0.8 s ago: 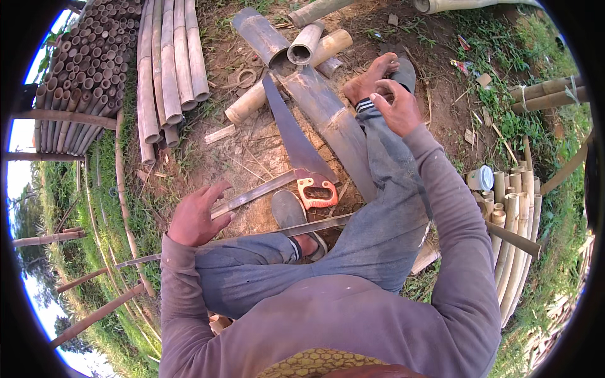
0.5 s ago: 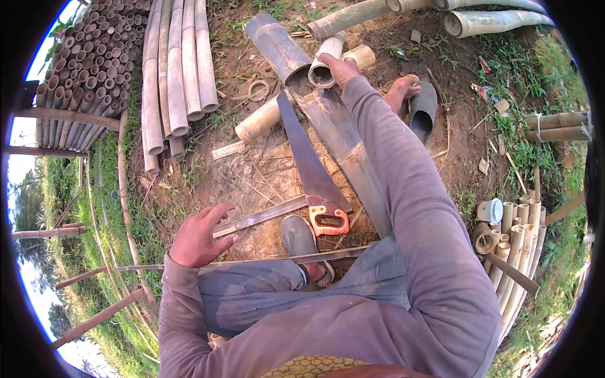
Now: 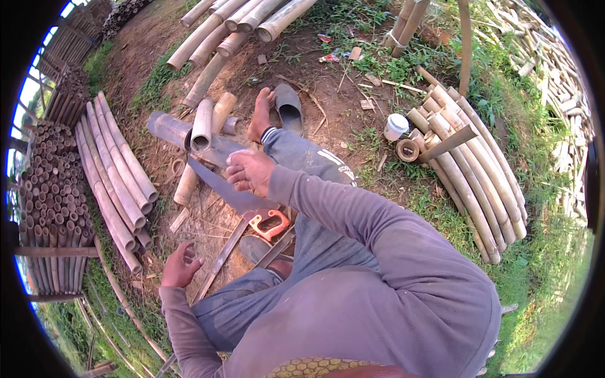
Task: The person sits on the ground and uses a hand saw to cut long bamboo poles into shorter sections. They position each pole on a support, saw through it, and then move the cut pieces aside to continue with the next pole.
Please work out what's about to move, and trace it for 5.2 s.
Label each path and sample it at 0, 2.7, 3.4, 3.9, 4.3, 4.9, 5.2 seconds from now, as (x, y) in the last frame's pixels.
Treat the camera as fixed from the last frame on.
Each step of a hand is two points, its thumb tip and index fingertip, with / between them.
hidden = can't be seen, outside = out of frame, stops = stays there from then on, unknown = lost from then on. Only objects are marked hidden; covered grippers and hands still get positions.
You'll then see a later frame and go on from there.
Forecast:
long bamboo pole: (288, 15) (288, 15) (288, 15) (288, 15) outside (340, 2) (339, 34)

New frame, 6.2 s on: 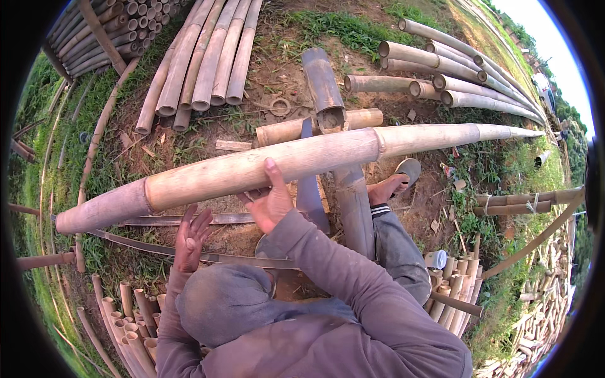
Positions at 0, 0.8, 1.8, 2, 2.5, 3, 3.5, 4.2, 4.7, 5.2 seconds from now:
long bamboo pole: (336, 151) (246, 159) (307, 161) stops
hand saw with orange handle: (309, 194) (309, 194) (307, 197) (306, 199) (306, 199) (306, 199) (306, 199) (306, 199) (302, 201) (339, 251)
long thin bamboo measuring strip: (217, 258) (217, 258) (196, 225) (203, 213) (195, 194) (176, 197) (180, 194) (207, 176) (216, 168) (218, 161)
left hand: (188, 236)/(198, 211) (135, 225)/(118, 229) (144, 229)/(146, 233) (144, 227)/(149, 227) (125, 221)/(134, 214) (112, 218)/(118, 208) (112, 205)/(118, 201) (230, 185)/(232, 171) (225, 183)/(227, 169) (226, 181)/(229, 166)
right hand: (271, 160)/(257, 164) (325, 161)/(319, 126) (306, 256)/(295, 240) (325, 228)/(313, 216) (378, 207)/(380, 191) (343, 208)/(341, 189) (335, 201)/(336, 179) (319, 165)/(321, 144) (299, 248)/(299, 241) (362, 293)/(365, 284)

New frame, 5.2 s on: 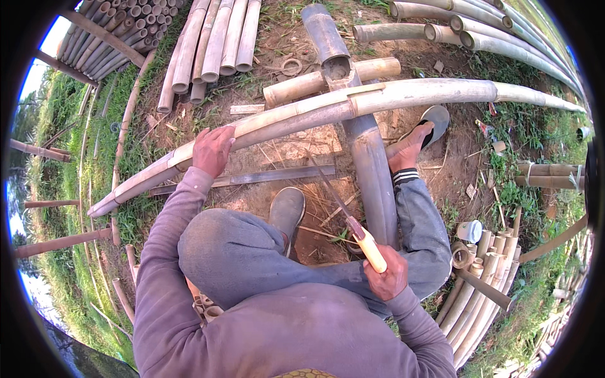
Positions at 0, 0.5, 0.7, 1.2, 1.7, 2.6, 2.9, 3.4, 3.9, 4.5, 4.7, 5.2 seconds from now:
hand saw with orange handle: (345, 210) (372, 204) (413, 197) (395, 191) (385, 195) (380, 192) (382, 192) (380, 192) (397, 208) (368, 135) (361, 125) (359, 124)
long thin bamboo measuring strip: (238, 129) (183, 161) (189, 149) (231, 134) (231, 133) (234, 130) (235, 131) (235, 131) (229, 135) (307, 211) stops
left hand: (231, 142)/(233, 128) (238, 140)/(238, 137) (246, 133)/(246, 129) (231, 139)/(232, 127) (228, 139)/(230, 128) (226, 140)/(228, 125) (226, 140)/(229, 126) (228, 139)/(229, 125) (221, 145)/(222, 131) (322, 112)/(313, 91) (344, 98)/(326, 96) (341, 101)/(325, 98)
right hand: (367, 261)/(371, 250) (409, 274)/(413, 256) (428, 274)/(430, 254) (412, 278)/(421, 254) (407, 277)/(416, 250) (403, 272)/(411, 249) (402, 271)/(409, 251) (399, 270)/(408, 252) (422, 291)/(422, 269) (391, 209)/(404, 186) (382, 198)/(396, 175) (379, 199)/(395, 177)

